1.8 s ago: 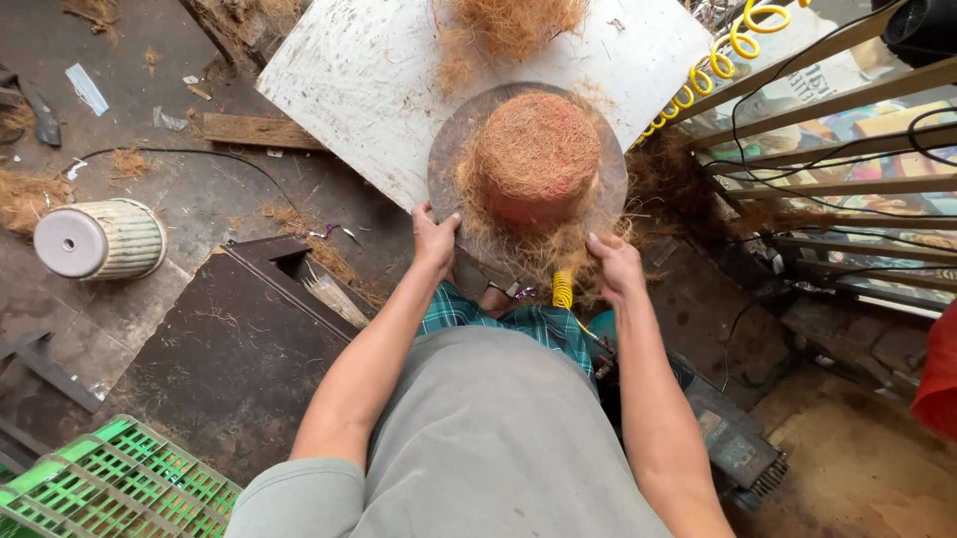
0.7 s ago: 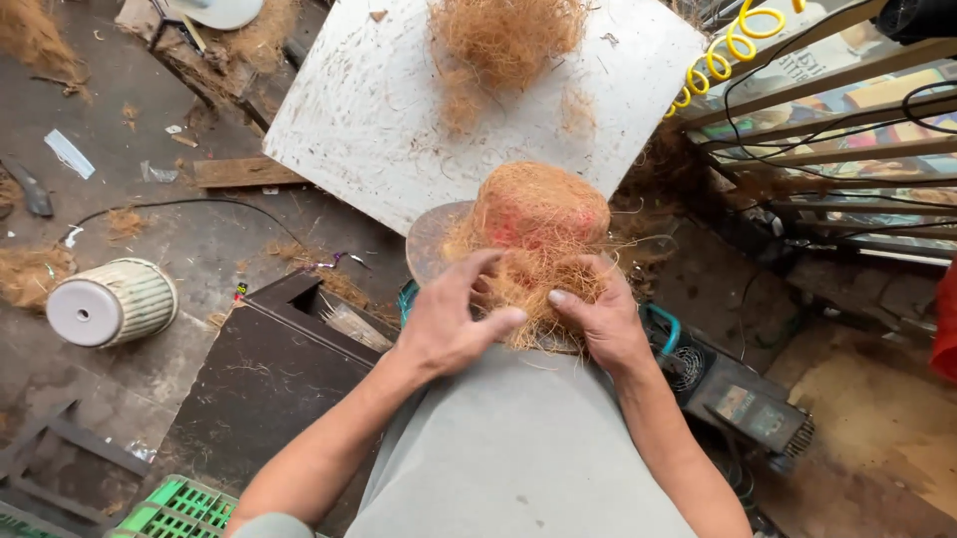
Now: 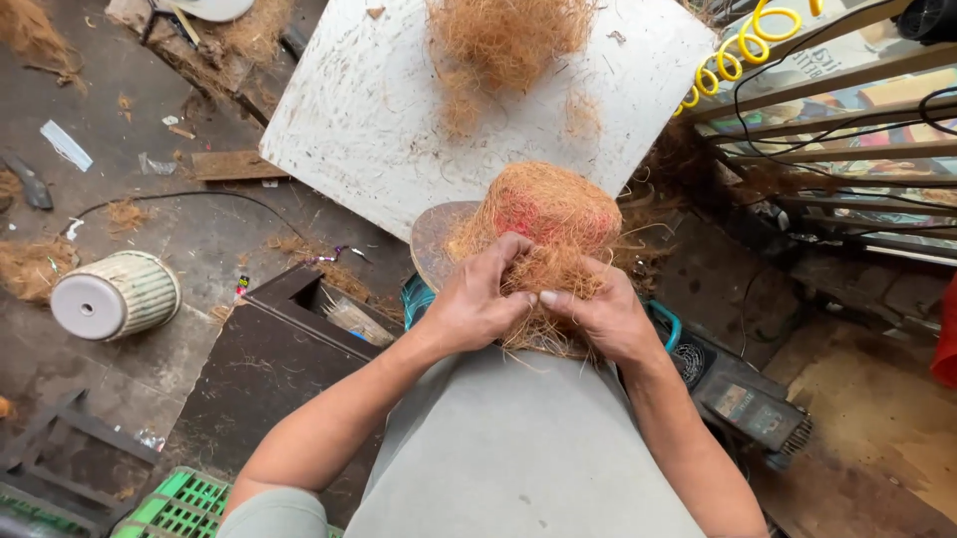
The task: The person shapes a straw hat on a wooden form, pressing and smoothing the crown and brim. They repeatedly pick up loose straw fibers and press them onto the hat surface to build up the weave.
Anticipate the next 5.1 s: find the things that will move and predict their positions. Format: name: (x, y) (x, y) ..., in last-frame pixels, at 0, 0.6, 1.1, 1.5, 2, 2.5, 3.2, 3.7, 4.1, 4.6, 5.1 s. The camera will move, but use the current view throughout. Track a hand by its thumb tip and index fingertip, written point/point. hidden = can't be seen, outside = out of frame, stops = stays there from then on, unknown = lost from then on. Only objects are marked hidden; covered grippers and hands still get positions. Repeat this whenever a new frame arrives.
tuft of brown fibers: (550, 278) (567, 290) (545, 279) (536, 267) (543, 277) (543, 274) (528, 268) (529, 279) (545, 286) (565, 292) (569, 299)
left hand: (527, 295)/(539, 254) (495, 266)/(490, 205) (529, 263)/(519, 181) (543, 276)/(523, 213) (525, 283)/(504, 210) (506, 279)/(493, 233) (524, 287)/(503, 234) (486, 294)/(477, 244) (531, 310)/(536, 284) (562, 310)/(548, 299) (559, 327)/(566, 288)
right hand: (530, 300)/(537, 267) (570, 321)/(564, 303) (547, 282)/(554, 265) (542, 260)/(543, 244) (537, 263)/(540, 246) (551, 256)/(560, 235) (519, 307)/(538, 219) (570, 276)/(579, 244) (554, 290)/(550, 250) (575, 305)/(576, 288) (586, 281)/(588, 273)

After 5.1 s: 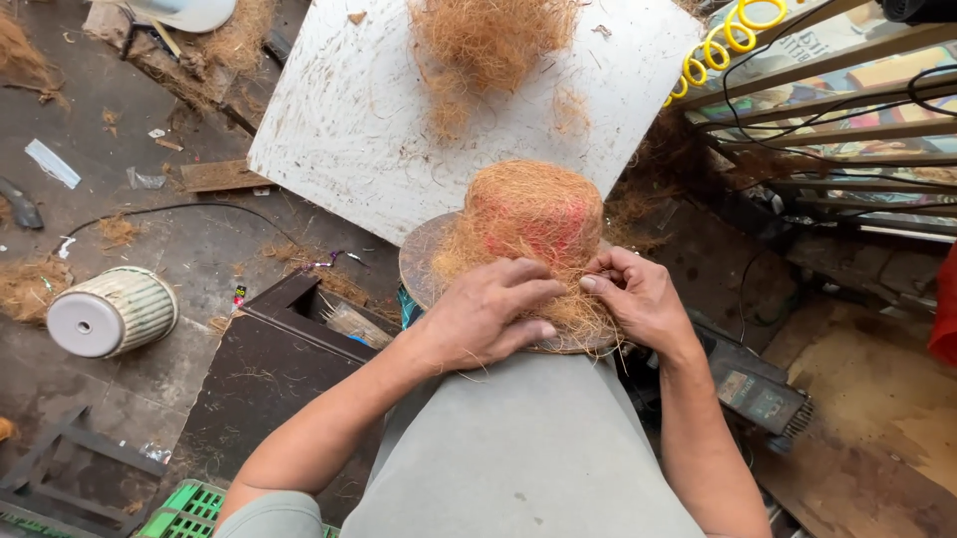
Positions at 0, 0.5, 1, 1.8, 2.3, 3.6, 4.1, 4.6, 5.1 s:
large pile of loose brown fibers: (487, 48) (487, 48) (487, 48) (487, 48) (487, 48) (479, 35) (483, 40) (466, 40) (463, 34)
tuft of brown fibers: (565, 299) (537, 288) (529, 288) (533, 288) (529, 294) hidden hidden hidden hidden
tuft of brown fibers: hidden hidden hidden hidden hidden (535, 38) (883, 26) (711, 131) (563, 221)
left hand: (556, 329)/(562, 289) (563, 358)/(564, 329) (517, 272)/(514, 239) (491, 282)/(493, 250) (485, 268)/(495, 247) (498, 64)/(527, 7) outside/(477, 5) (443, 27)/outside (571, 190)/(576, 184)
right hand: (582, 279)/(583, 270) (534, 266)/(531, 261) (538, 272)/(536, 278) (559, 243)/(559, 244) (569, 283)/(562, 271) (549, 47)/(523, 27) (903, 73)/(853, 29) (927, 313)/(928, 290) (596, 180)/(599, 175)

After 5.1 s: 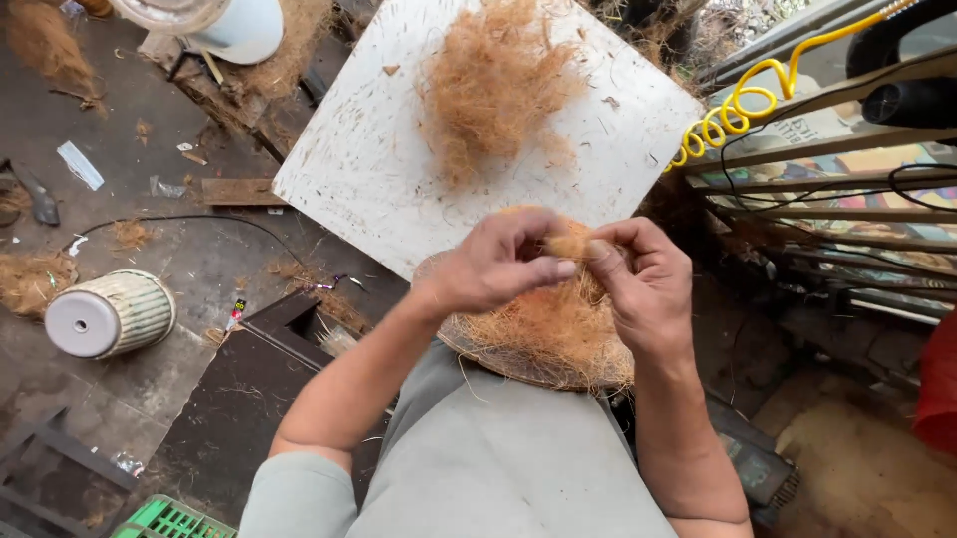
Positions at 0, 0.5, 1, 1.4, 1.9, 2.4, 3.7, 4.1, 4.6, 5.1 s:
tuft of brown fibers: (562, 276) (532, 312) (559, 312) (567, 318) (543, 317) (552, 319) (550, 335) stops
left hand: (571, 251)/(577, 245) (532, 273)/(522, 279) (553, 305)/(541, 274) (563, 309)/(554, 256) (537, 289)/(519, 231) (511, 314)/(504, 266) (515, 329)/(515, 316) (509, 315)/(514, 310) (525, 326)/(527, 295) (509, 335)/(510, 318)
right hand: (595, 244)/(598, 239) (540, 292)/(545, 265) (575, 268)/(578, 276) (583, 270)/(585, 280) (547, 325)/(560, 294) (599, 310)/(600, 302) (574, 352)/(579, 312) (573, 325)/(571, 311) (528, 350)/(535, 305) (579, 339)/(579, 334)

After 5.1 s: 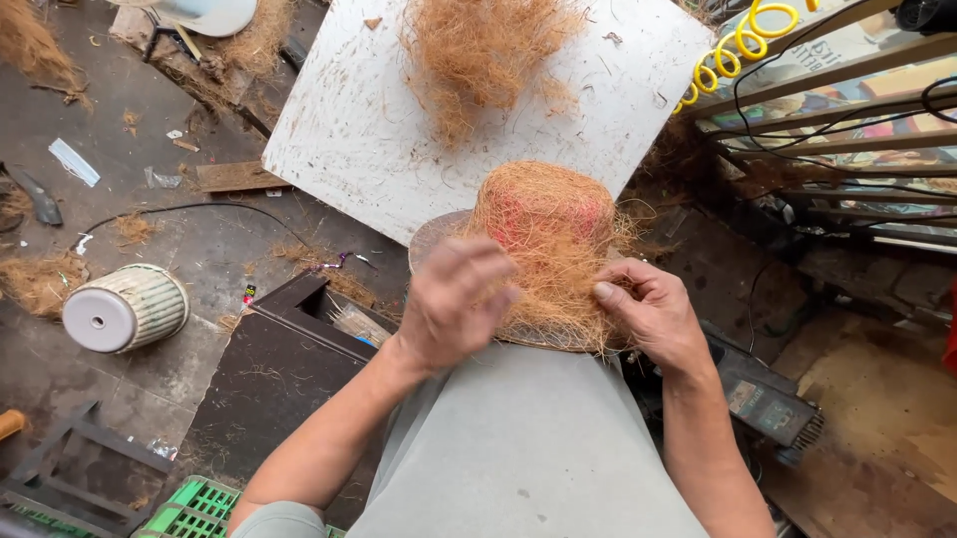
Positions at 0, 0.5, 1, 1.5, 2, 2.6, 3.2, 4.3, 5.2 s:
tuft of brown fibers: (556, 284) (558, 281) (579, 304) (596, 311) (606, 297) (528, 296) stops
left hand: (517, 289)/(516, 272) (539, 331)/(549, 314) (560, 299)/(591, 289) (580, 344)/(607, 303) (582, 341)/(590, 318) (516, 272)/(513, 270) (501, 276)/(515, 267) (516, 266)/(527, 265) (515, 271)/(522, 269)
right hand: (591, 291)/(591, 287) (567, 320)/(567, 289) (581, 301)/(582, 287) (598, 277)/(599, 263) (625, 255)/(632, 243) (543, 303)/(539, 268) (545, 304)/(539, 267) (541, 296)/(533, 271) (543, 294)/(521, 266)

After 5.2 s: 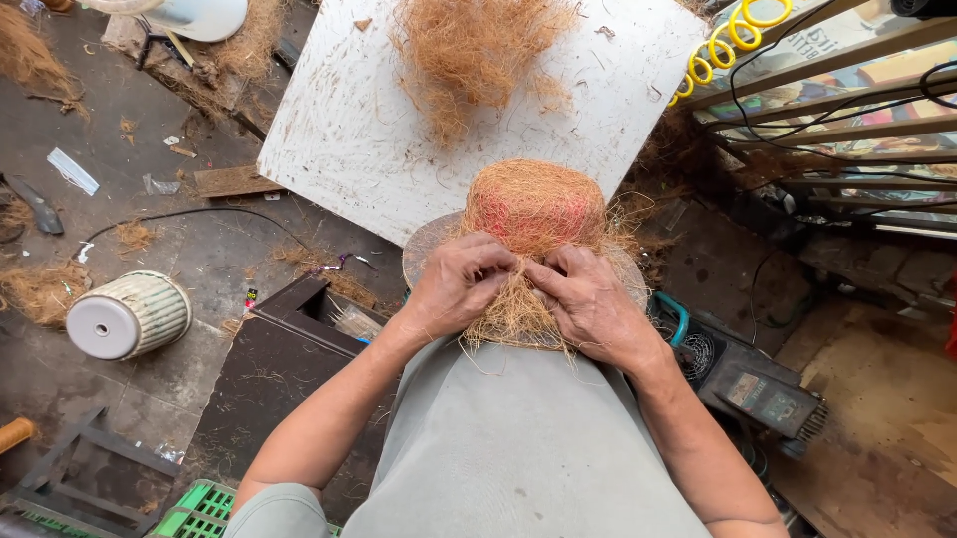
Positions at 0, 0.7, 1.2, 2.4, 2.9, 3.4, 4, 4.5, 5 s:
large pile of loose brown fibers: (477, 55) (477, 55) (477, 55) (477, 55) (501, 27) (497, 49) outside (518, 29) (513, 40)
tuft of brown fibers: hidden hidden hidden hidden hidden (579, 77) (635, 45) (609, 36) (927, 2)
left hand: (508, 271)/(516, 269) (492, 311)/(490, 306) (484, 297)/(487, 294) (479, 140)/(457, 69) (497, 96)/(506, 60) (476, 94)/(482, 91) (579, 75)/outside (545, 97)/(539, 78) (444, 66)/(462, 64)
right hand: (537, 293)/(515, 266) (529, 329)/(513, 306) (548, 311)/(531, 299) (483, 94)/(494, 9) (530, 88)/(527, 73) (590, 71)/(576, 65) (658, 21)/(657, 5) (598, 42)/(611, 27) outside

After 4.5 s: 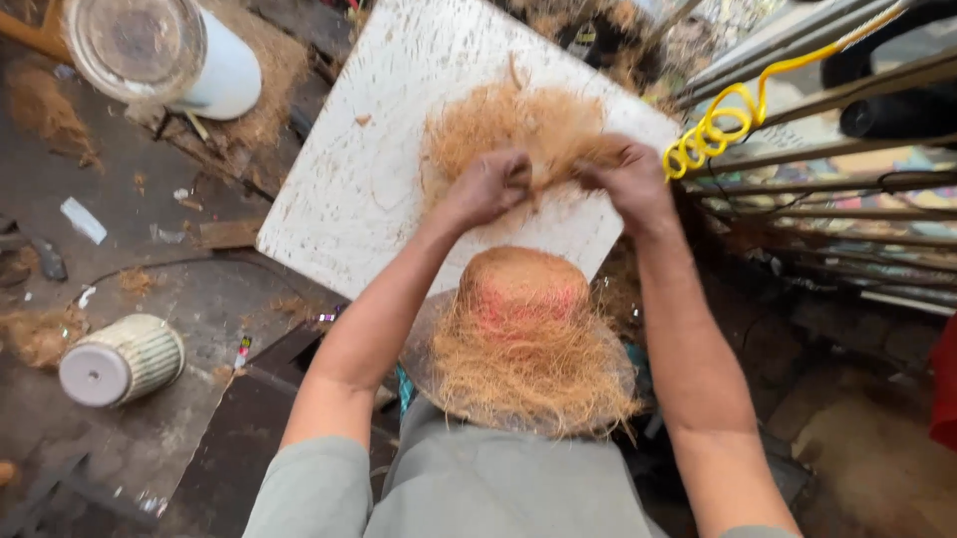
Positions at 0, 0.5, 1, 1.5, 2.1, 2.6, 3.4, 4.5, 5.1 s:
large pile of loose brown fibers: (501, 138) (500, 139) (496, 157) stops
tuft of brown fibers: (580, 155) (847, 165) (674, 265) (522, 342) (535, 354) (535, 355) (533, 361) (523, 356) (521, 365)
left hand: (526, 196)/(520, 180) (436, 160)/(451, 160) (515, 224)/(522, 163) (478, 328)/(477, 318) (487, 361)/(481, 296) (510, 364)/(505, 307) (514, 375)/(501, 320) (477, 322)/(462, 298) (502, 394)/(497, 316)
right hand: (571, 160)/(583, 147) (841, 153)/(876, 136) (683, 269)/(681, 218) (572, 324)/(579, 319) (600, 340)/(598, 318) (553, 357)/(560, 326) (552, 382)/(566, 342) (572, 328)/(574, 326) (532, 364)/(548, 336)

